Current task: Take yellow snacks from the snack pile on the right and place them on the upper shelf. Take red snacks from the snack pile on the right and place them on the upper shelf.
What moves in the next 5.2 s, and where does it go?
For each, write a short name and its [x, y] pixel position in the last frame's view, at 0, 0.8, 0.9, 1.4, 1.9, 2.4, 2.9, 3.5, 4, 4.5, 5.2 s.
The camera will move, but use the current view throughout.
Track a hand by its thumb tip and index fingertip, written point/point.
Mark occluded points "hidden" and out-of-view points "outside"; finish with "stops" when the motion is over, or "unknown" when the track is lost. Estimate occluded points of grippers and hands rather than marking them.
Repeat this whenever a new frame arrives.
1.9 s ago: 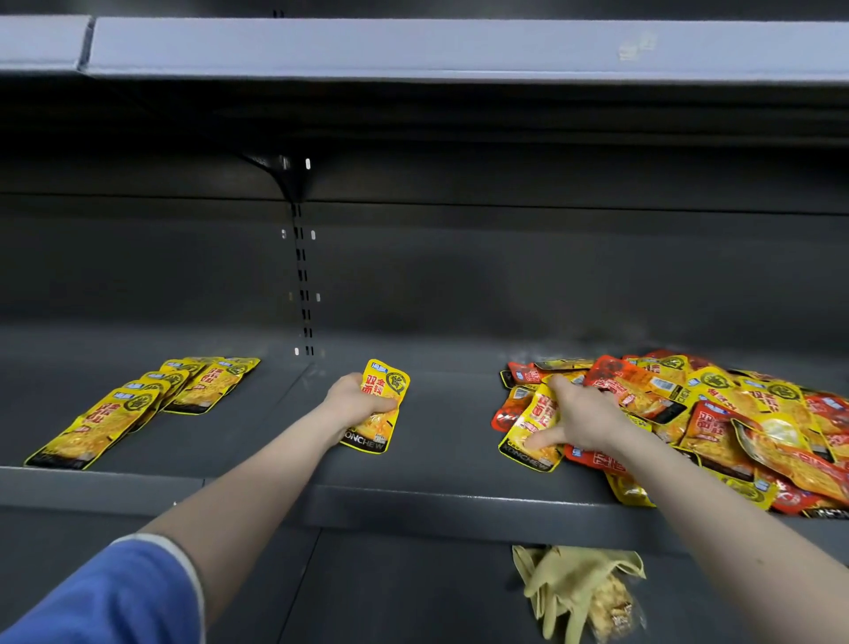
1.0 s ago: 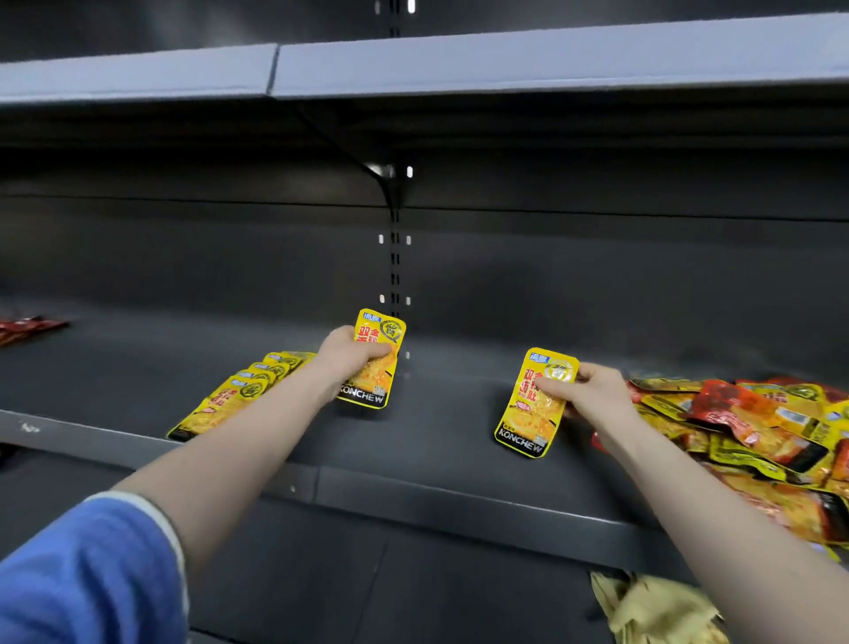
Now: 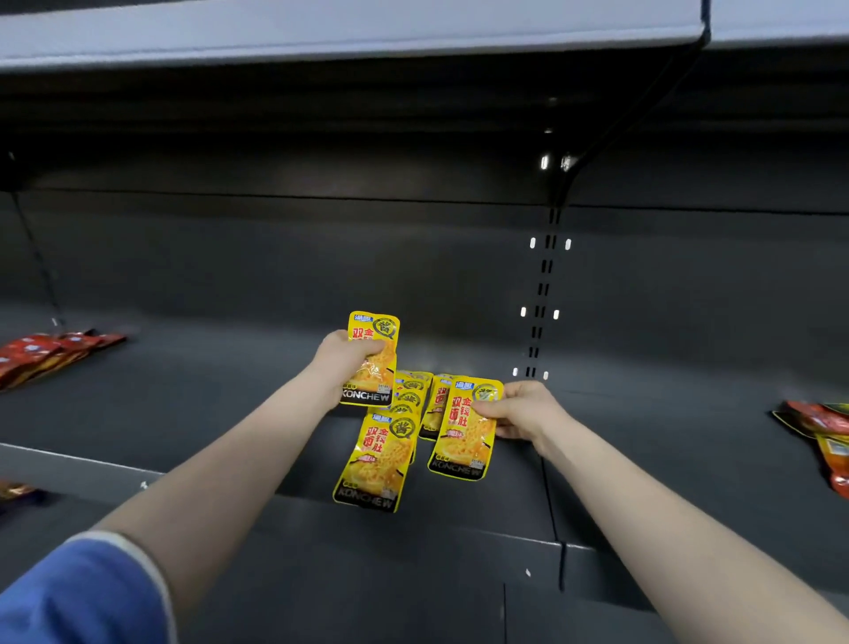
yellow snack packet: [370, 359] [367, 354] [367, 354] [405, 373] [446, 424] [446, 430] [450, 442] [452, 435] stops
left hand: [383, 346]/[376, 344] [378, 342]/[376, 343] [379, 344]/[378, 343] [411, 361]/[399, 326] [459, 417]/[449, 374] [459, 420]/[442, 376] [462, 427]/[448, 392] [455, 396]/[445, 377] [554, 401]/[534, 378] [787, 435]/[741, 407] outside/[827, 448]
right hand: [468, 406]/[477, 404] [456, 409]/[472, 413] [457, 408]/[472, 413] [505, 387]/[519, 391] [573, 408]/[589, 410] [569, 412]/[581, 413] [566, 416]/[582, 416] [586, 427]/[604, 423] [727, 450]/[744, 444] outside outside

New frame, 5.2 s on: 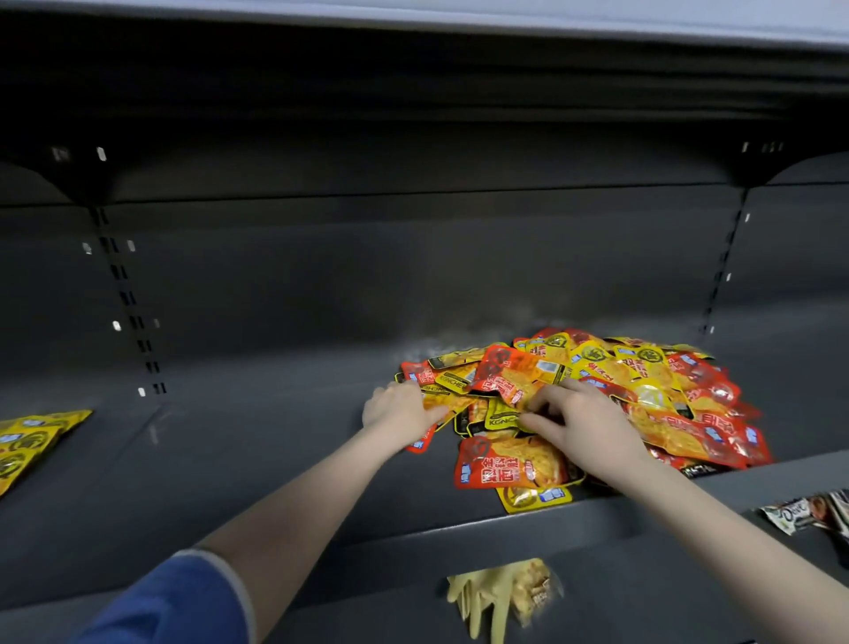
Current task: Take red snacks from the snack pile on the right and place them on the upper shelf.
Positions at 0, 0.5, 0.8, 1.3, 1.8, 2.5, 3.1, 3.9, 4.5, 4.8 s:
red snack packet: [430, 420] [411, 429] [388, 414] [261, 417] outside outside outside outside outside outside
red snack packet: [511, 462] [513, 462] [506, 443] [423, 402] [16, 457] outside outside outside outside outside
left hand: [447, 403]/[410, 399] [436, 418]/[388, 398] [411, 407]/[384, 392] [282, 395]/[250, 390] outside outside outside outside outside outside
right hand: [515, 416]/[526, 407] [505, 476]/[500, 423] [499, 455]/[506, 421] [412, 399]/[419, 394] [47, 443]/[46, 440] outside outside outside outside outside

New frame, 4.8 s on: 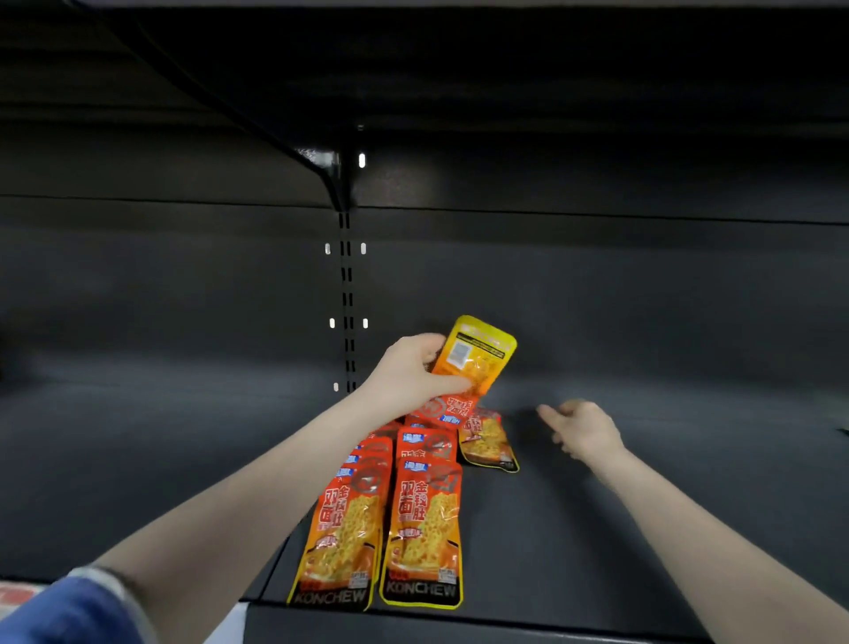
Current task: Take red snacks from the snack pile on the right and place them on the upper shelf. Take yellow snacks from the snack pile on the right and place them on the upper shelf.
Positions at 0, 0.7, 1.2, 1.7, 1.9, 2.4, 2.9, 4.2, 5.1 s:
red snack packet: [464, 370] [485, 445] [484, 460] [478, 459] [476, 457] [472, 447] [469, 437] stops
left hand: [466, 388]/[465, 368] [458, 437]/[491, 445] [509, 475]/[501, 425] [502, 482]/[509, 415] [506, 479]/[508, 412] [565, 438]/[546, 408] [683, 478]/[651, 439] outside outside
right hand: [539, 403]/[548, 426] [591, 414]/[594, 428] [591, 414]/[591, 427] [587, 418]/[587, 428] [592, 417]/[595, 426] [724, 465]/[723, 472] outside outside outside

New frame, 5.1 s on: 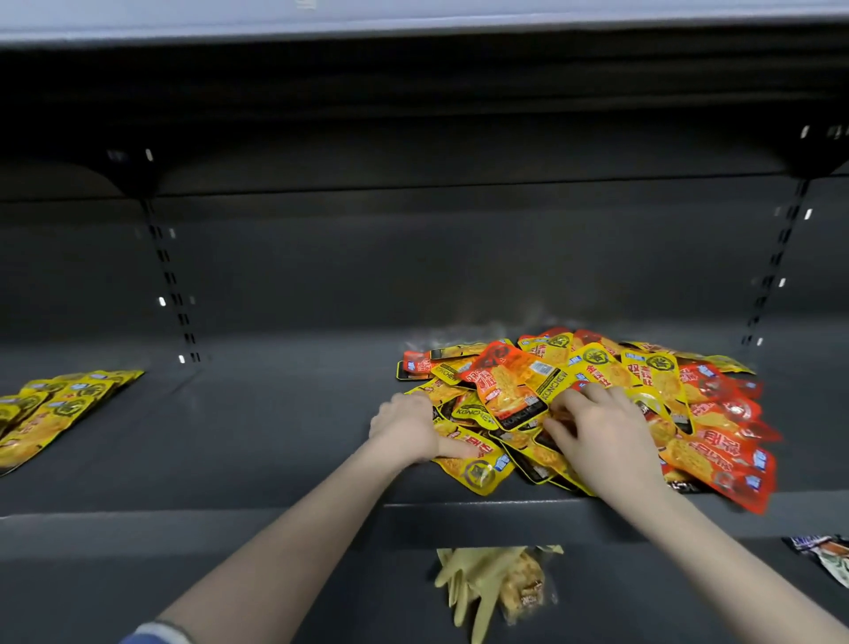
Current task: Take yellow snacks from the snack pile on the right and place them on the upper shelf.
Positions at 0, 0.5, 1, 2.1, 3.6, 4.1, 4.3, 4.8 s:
yellow snack packet: [464, 453] [417, 435] [354, 424] [384, 439] outside outside outside outside
red snack packet: [503, 393] [503, 393] [494, 380] [500, 378] [143, 395] [168, 387] [193, 393] [205, 389]
left hand: [479, 449]/[422, 418] [416, 431]/[397, 398] [355, 425]/[344, 361] [397, 430]/[357, 380] outside outside outside outside
right hand: [552, 440]/[563, 426] [522, 391]/[538, 386] [472, 393]/[521, 372] [481, 383]/[497, 359] [107, 393]/[122, 385] [136, 384]/[150, 379] [161, 390]/[176, 384] [175, 385]/[188, 380]

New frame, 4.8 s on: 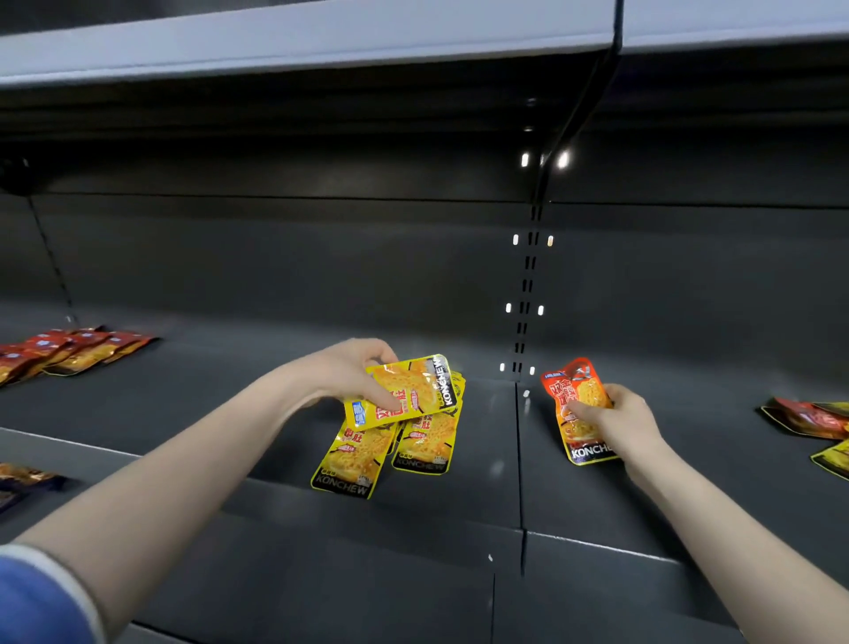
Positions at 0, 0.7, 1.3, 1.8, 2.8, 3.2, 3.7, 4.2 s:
yellow snack packet: [401, 392] [426, 442] [424, 447] [423, 448] hidden hidden hidden hidden
red snack packet: [584, 410] [570, 408] [571, 414] [571, 412] [167, 351] [84, 349] [40, 346] [42, 353]
left hand: [403, 414]/[402, 378] [439, 409]/[441, 394] [443, 420]/[465, 394] [447, 414]/[465, 391] [26, 347]/[40, 335] [8, 329]/[22, 322] [11, 327]/[22, 319] outside/[1, 323]
right hand: [567, 403]/[573, 398] [556, 401]/[562, 395] [557, 407]/[564, 401] [556, 405]/[563, 400] [184, 343]/[203, 343] [107, 345]/[121, 343] [75, 347]/[87, 345] [75, 358]/[85, 362]

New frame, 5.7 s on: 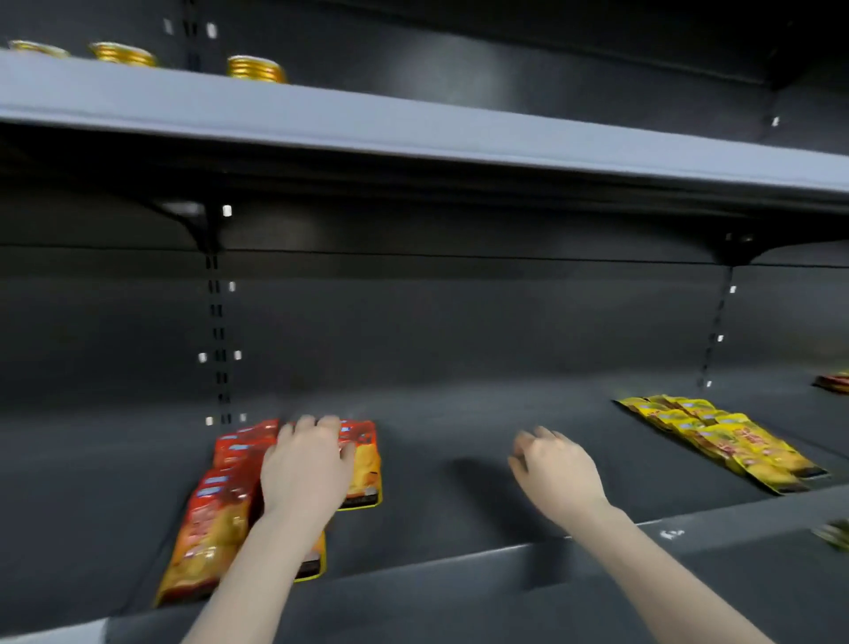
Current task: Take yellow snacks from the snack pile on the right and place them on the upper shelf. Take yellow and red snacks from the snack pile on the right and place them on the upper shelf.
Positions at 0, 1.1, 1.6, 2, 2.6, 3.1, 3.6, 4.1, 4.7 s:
left hand: [356, 431]/[343, 419] outside outside outside outside outside outside outside outside
right hand: [516, 450]/[526, 451] outside outside outside outside outside outside outside outside

